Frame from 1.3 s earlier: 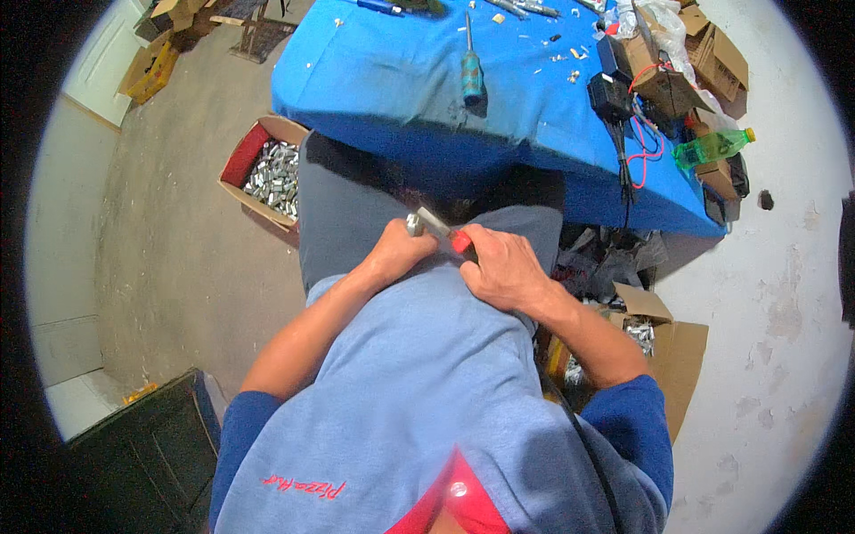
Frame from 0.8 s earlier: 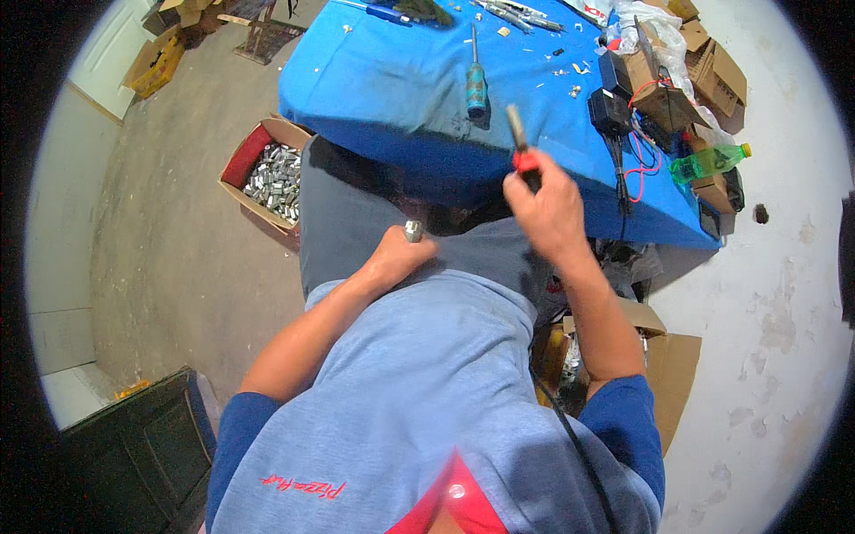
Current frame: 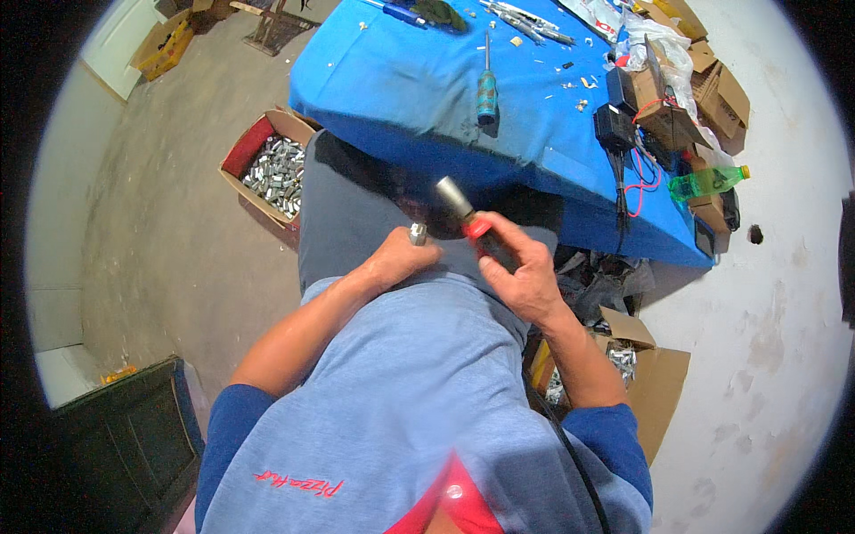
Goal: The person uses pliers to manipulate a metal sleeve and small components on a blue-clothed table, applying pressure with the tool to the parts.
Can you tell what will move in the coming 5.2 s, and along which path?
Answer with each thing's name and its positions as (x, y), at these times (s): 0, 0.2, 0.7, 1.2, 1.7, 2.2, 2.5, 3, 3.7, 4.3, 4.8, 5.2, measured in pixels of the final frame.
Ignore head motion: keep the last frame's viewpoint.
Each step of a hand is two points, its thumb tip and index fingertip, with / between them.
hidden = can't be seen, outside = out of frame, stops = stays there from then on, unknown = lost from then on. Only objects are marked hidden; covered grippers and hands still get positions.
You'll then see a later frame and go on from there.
red and black pliers: (477, 228) (475, 240) (475, 239) (548, 125) (554, 132) stops
silver metal sleeve: (418, 234) (417, 233) (414, 235) (416, 240) (427, 249) (432, 252) (438, 259) (436, 258) (439, 263) (439, 261) stops
left hand: (441, 251)/(427, 259) (442, 251)/(429, 258) (440, 252)/(418, 261) (441, 257)/(416, 267) (449, 270)/(437, 270) (457, 268)/(441, 275) (463, 275)/(448, 285) (463, 276)/(445, 283) (463, 278)/(437, 286) (459, 275)/(434, 280) stops
right hand: (482, 264)/(472, 227) (486, 270)/(476, 232) (489, 269)/(478, 237) (540, 137)/(556, 123) (429, 236)/(423, 244) (442, 236)/(441, 245) (442, 241)/(440, 252) (445, 245)/(446, 253) (447, 249)/(452, 256) (454, 258)/(446, 254) (450, 247)/(442, 244) (449, 244)/(447, 252)

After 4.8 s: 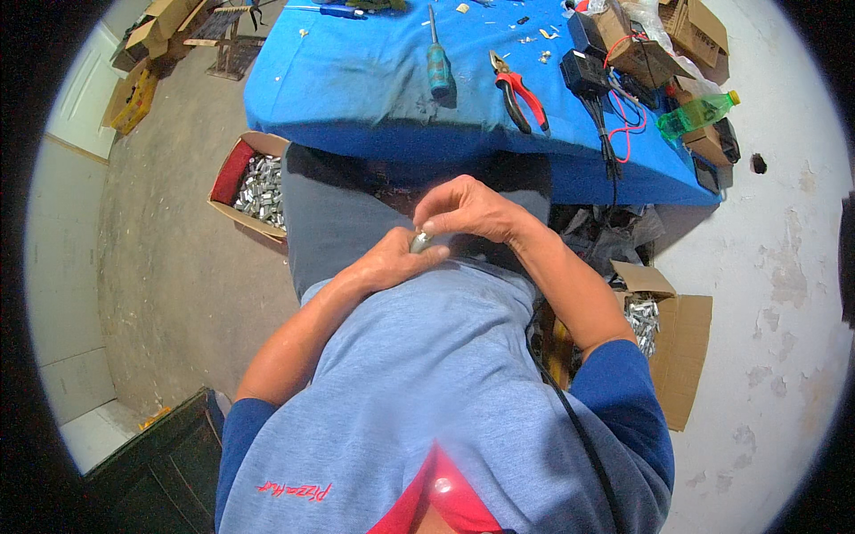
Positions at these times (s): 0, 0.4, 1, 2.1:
right hand: (427, 231)/(420, 228) (426, 227)/(428, 235) (424, 230)/(426, 237) (433, 172)/(428, 171)

